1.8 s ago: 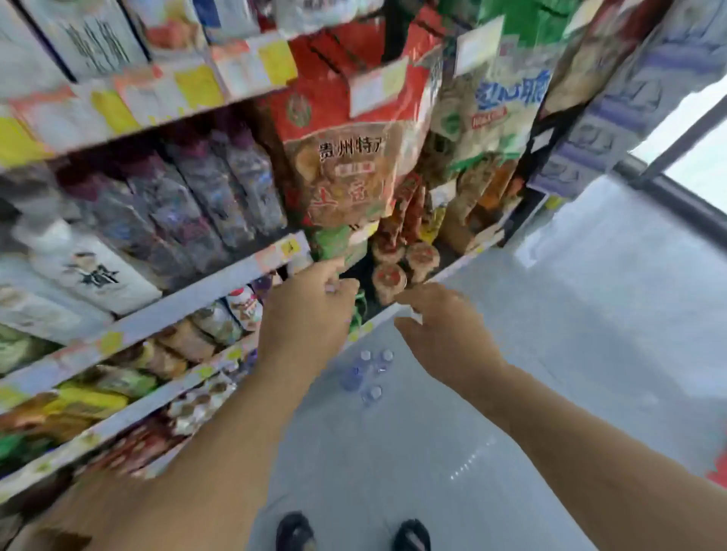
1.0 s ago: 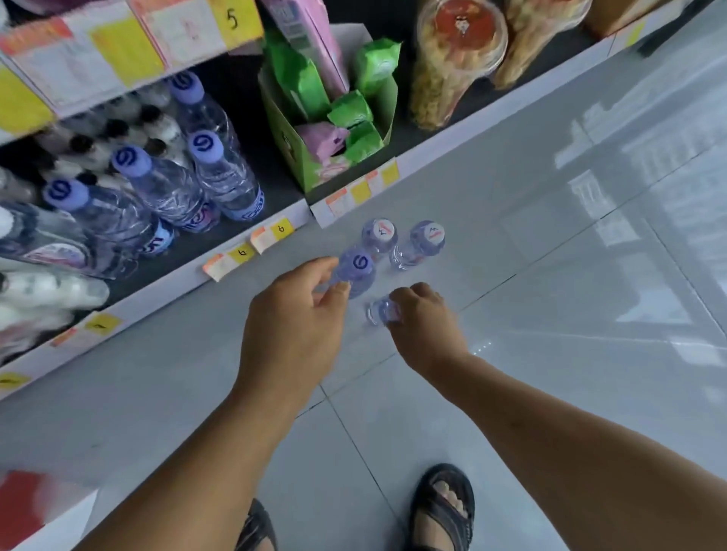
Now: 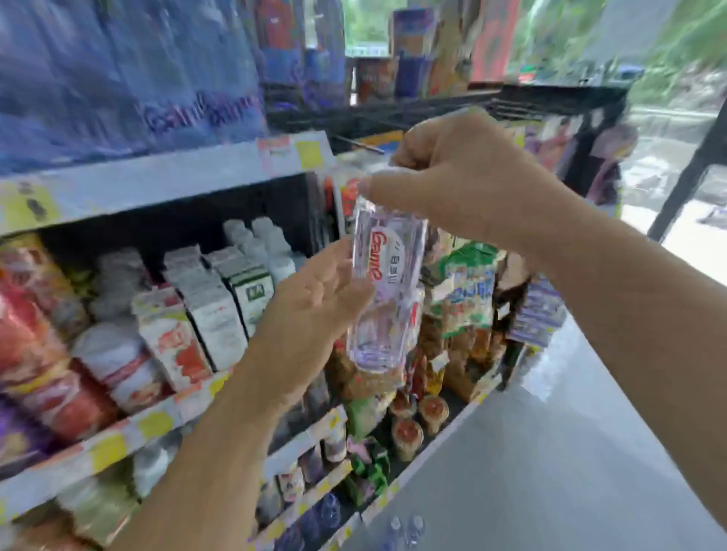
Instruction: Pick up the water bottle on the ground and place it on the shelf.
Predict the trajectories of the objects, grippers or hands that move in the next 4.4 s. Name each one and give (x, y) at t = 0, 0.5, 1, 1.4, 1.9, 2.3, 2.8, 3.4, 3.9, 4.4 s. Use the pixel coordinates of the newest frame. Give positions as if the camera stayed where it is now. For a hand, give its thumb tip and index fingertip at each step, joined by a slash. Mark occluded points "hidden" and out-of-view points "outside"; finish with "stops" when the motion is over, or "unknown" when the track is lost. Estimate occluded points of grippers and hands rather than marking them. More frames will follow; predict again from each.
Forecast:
small white-capped Ganten water bottle: (384, 284) outside outside outside outside outside stops
small white-capped Ganten water bottle: (415, 531) (415, 531) (415, 531) (415, 531) (415, 531) (415, 531) (415, 531) (415, 531) (412, 532) (416, 502)
left hand: (383, 271)/(376, 237) (286, 58)/outside (78, 50)/outside outside (19, 90)/outside (55, 90)/(18, 42) (346, 299)/(339, 286) (396, 479)/(393, 477) (398, 514)/(396, 510) (402, 509)/(403, 491)
right hand: (369, 178)/(426, 190) outside (12, 59)/(64, 37) (0, 112)/(51, 101) (30, 123)/(63, 106) (81, 135)/(100, 93) (357, 319)/(351, 295) (426, 502)/(423, 488) (418, 534)/(415, 521) (423, 495)/(420, 485)

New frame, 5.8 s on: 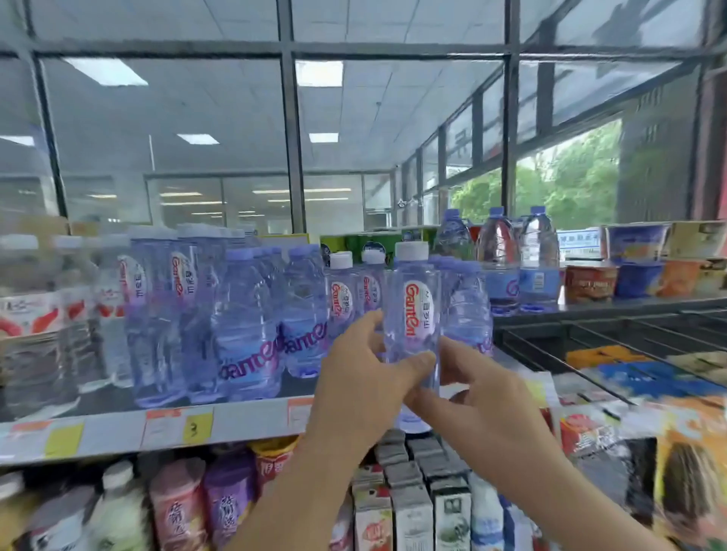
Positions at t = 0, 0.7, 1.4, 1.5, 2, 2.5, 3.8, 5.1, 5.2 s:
small white-capped Ganten water bottle: (412, 335) (373, 320) (377, 316) (376, 316) (378, 309) (377, 311) hidden hidden hidden
left hand: (432, 357)/(410, 320) (359, 324)/(345, 295) (363, 339)/(351, 307) (361, 341)/(349, 308) (362, 341)/(349, 320) (371, 346)/(365, 321) outside outside outside
right hand: (406, 380)/(408, 366) (362, 343)/(381, 335) (370, 339)/(397, 306) (371, 338)/(396, 309) (377, 338)/(387, 327) (388, 344)/(391, 347) outside outside outside

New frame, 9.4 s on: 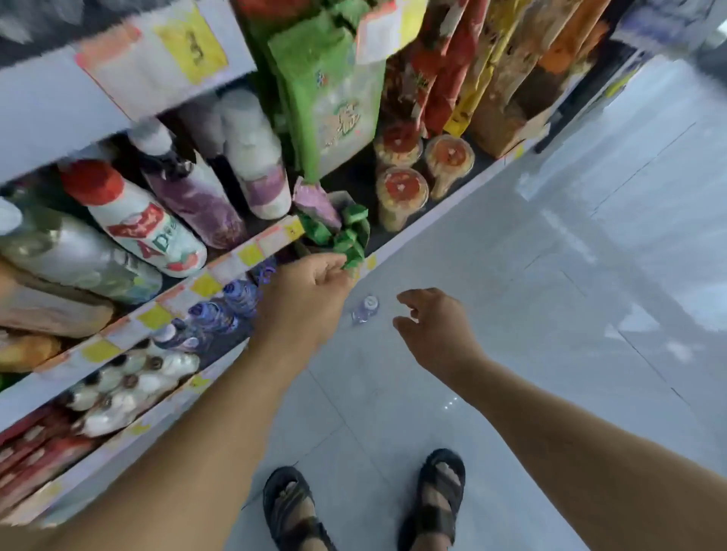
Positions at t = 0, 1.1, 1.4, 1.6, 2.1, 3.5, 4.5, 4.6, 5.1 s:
left hand: (352, 270)/(355, 270) outside unknown

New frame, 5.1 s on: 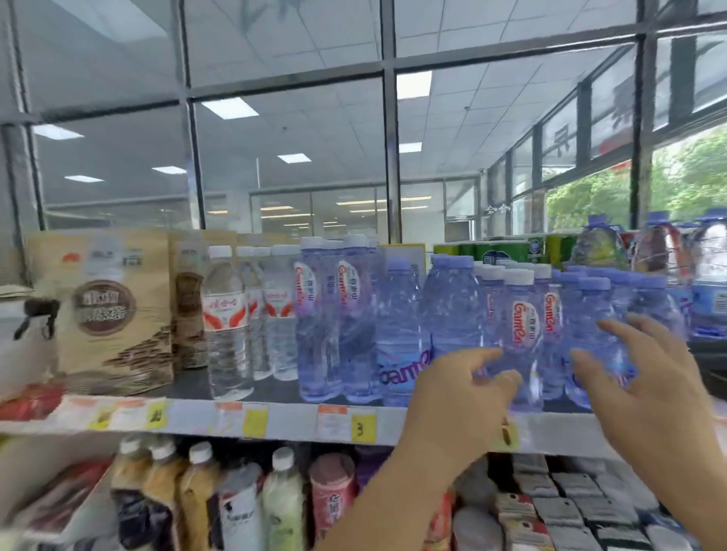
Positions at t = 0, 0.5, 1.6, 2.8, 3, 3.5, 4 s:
red-labeled Wahaha water bottle: (227, 323) (233, 318) (278, 321) (261, 321) (257, 320) (253, 320) (224, 322)
red-labeled Wahaha water bottle: (254, 314) (254, 314) (254, 314) (235, 321) (234, 321) (226, 320) (189, 323)
left hand: (514, 370)/(501, 345) (225, 348)/(202, 317) (274, 350)/(271, 312) (234, 341)/(234, 317) (233, 342)/(236, 318) (231, 345)/(224, 300) (189, 333)/(192, 308)
right hand: (575, 360)/(600, 331) (354, 381)/(368, 354) (261, 354)/(283, 330) (261, 355)/(282, 326) (260, 354)/(282, 324) (264, 356)/(277, 328) (275, 357)/(306, 325)

